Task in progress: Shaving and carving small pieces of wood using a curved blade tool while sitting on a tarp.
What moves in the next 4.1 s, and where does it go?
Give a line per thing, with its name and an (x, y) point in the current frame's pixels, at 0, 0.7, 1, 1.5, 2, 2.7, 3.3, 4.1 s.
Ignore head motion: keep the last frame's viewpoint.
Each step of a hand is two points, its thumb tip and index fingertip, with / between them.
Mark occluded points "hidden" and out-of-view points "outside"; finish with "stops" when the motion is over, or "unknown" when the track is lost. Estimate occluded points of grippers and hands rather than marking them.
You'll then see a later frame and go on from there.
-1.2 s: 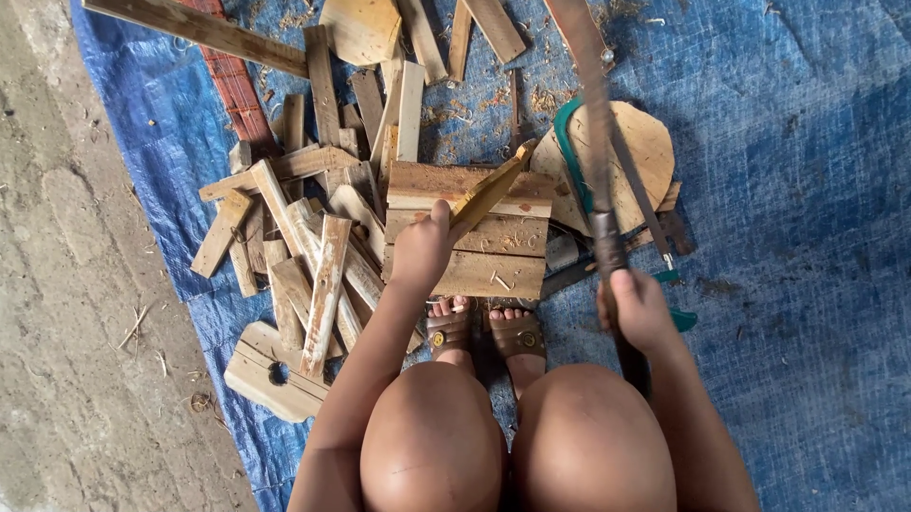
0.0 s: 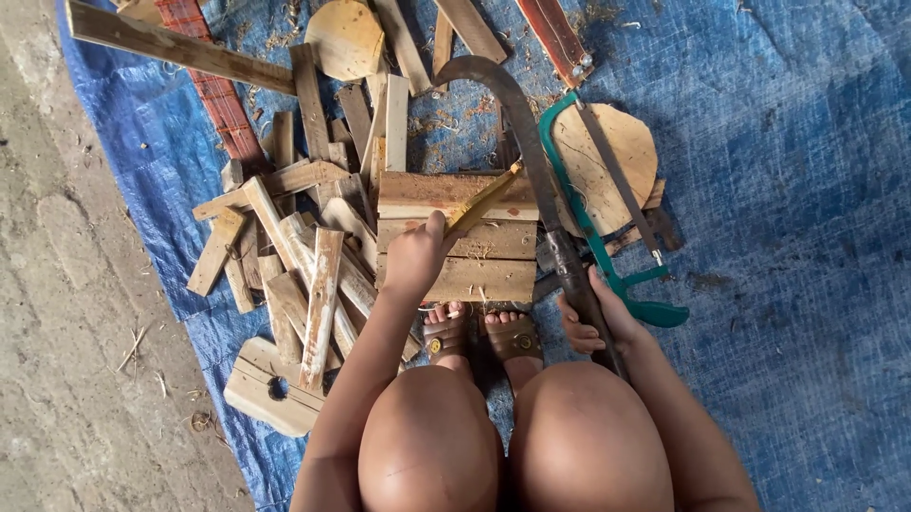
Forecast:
yellow-brown rounded wooden board: (480, 203) (458, 238) (472, 259) (472, 258) (469, 276) (471, 284) (462, 302) (472, 293)
left hand: (459, 237)/(437, 233) (428, 263)/(413, 252) (438, 282)/(426, 268) (442, 278)/(423, 268) (436, 286)/(422, 280) (443, 285)/(419, 287) (440, 297)/(424, 298) (446, 298)/(432, 294)
right hand: (596, 262)/(574, 318) (579, 277)/(596, 287) (577, 278)/(598, 283) (533, 227)/(537, 178) (508, 223)/(505, 214) (509, 241)/(508, 224) (505, 266)/(506, 250) (521, 247)/(511, 253)

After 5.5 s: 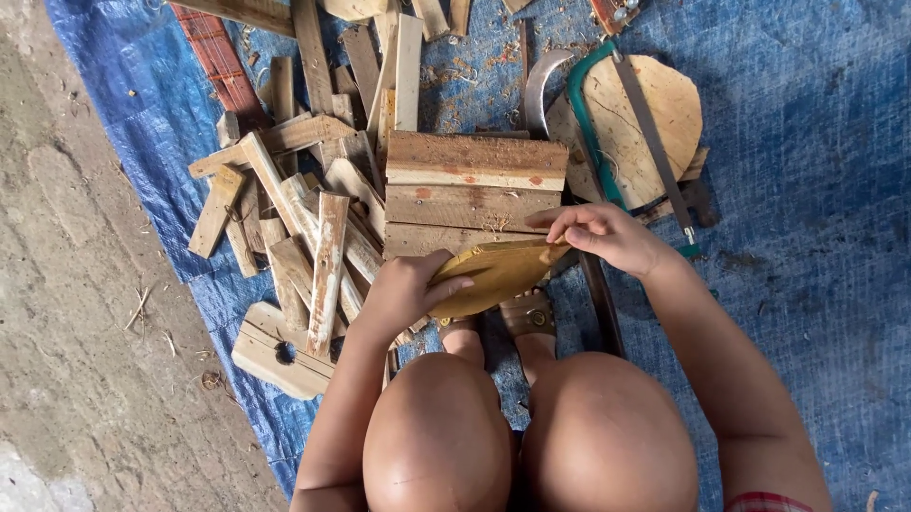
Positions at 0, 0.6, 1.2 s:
yellow-brown rounded wooden board: (494, 274) (497, 262) (493, 256)
left hand: (466, 285)/(445, 275) (465, 282)/(445, 267) (457, 260)/(446, 254)
right hand: (559, 229)/(546, 240) (567, 218)/(541, 203) (560, 233)/(553, 224)

